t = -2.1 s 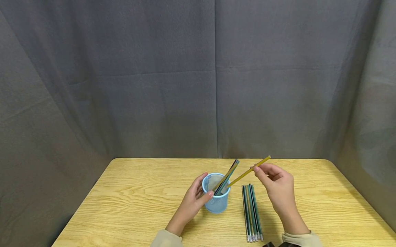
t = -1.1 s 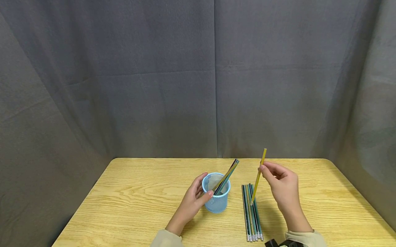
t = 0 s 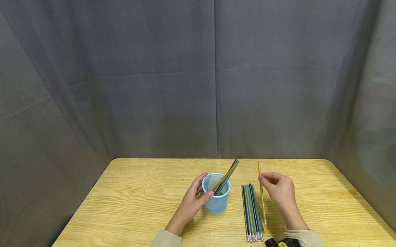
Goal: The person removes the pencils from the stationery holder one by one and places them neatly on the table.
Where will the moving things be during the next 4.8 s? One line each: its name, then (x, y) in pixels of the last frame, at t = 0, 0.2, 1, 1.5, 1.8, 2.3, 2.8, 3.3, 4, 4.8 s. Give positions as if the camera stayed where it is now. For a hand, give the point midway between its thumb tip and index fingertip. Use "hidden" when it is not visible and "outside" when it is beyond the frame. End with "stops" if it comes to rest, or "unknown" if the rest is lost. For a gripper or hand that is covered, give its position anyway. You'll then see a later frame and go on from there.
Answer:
yellow pencil: (262, 193) (262, 196) (261, 205) (261, 209) (261, 210) (260, 212) stops
right hand: (257, 173) (257, 176) (256, 185) (256, 189) (256, 192) (254, 194) (254, 192) (252, 186) (250, 175) (237, 175)

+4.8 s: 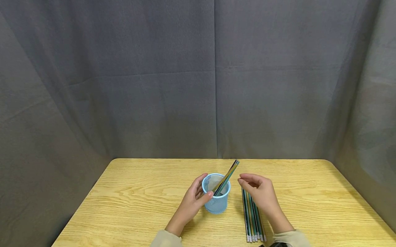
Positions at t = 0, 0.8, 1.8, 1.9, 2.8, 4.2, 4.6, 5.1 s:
teal pencil: (228, 178) (228, 178) (231, 181) (232, 180) (238, 176) (250, 170) (254, 168) (259, 166)
right hand: (237, 175) (228, 178) (228, 180) (228, 180) (236, 174) (250, 165) (253, 163) (258, 161)

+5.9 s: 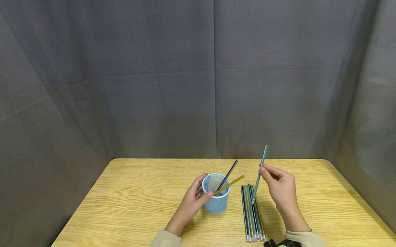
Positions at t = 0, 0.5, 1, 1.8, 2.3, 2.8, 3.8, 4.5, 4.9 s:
teal pencil: (260, 174) (261, 179) (261, 186) (262, 197) (262, 203) (261, 208) (261, 212) stops
right hand: (258, 164) (258, 168) (257, 174) (258, 183) (257, 189) (256, 194) (257, 193) (254, 185) (251, 179)

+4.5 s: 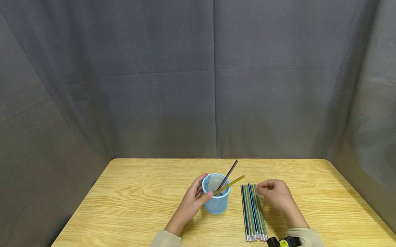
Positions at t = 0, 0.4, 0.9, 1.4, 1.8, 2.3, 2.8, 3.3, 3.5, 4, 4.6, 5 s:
yellow pencil: (229, 185) (229, 185) (229, 185) (229, 185) (229, 185) (229, 185) (229, 186) (233, 183) (234, 182) (238, 179) (249, 172) (257, 171)
right hand: (254, 185) (251, 179) (245, 177) (238, 179) (234, 182) (231, 184) (229, 184) (233, 180) (235, 178) (241, 174) (252, 166) (258, 162)

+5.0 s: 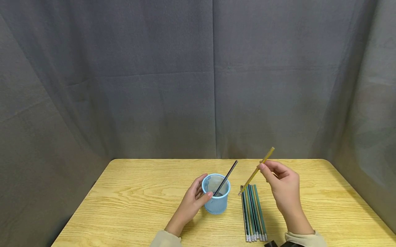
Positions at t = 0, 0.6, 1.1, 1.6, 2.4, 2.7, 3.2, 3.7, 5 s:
yellow pencil: (256, 171) (259, 180) (263, 186) (265, 193) (264, 204) (264, 208) (263, 211) stops
right hand: (257, 162) (257, 165) (259, 168) (260, 175) (259, 187) (258, 190) (258, 194) (258, 195) (254, 180)

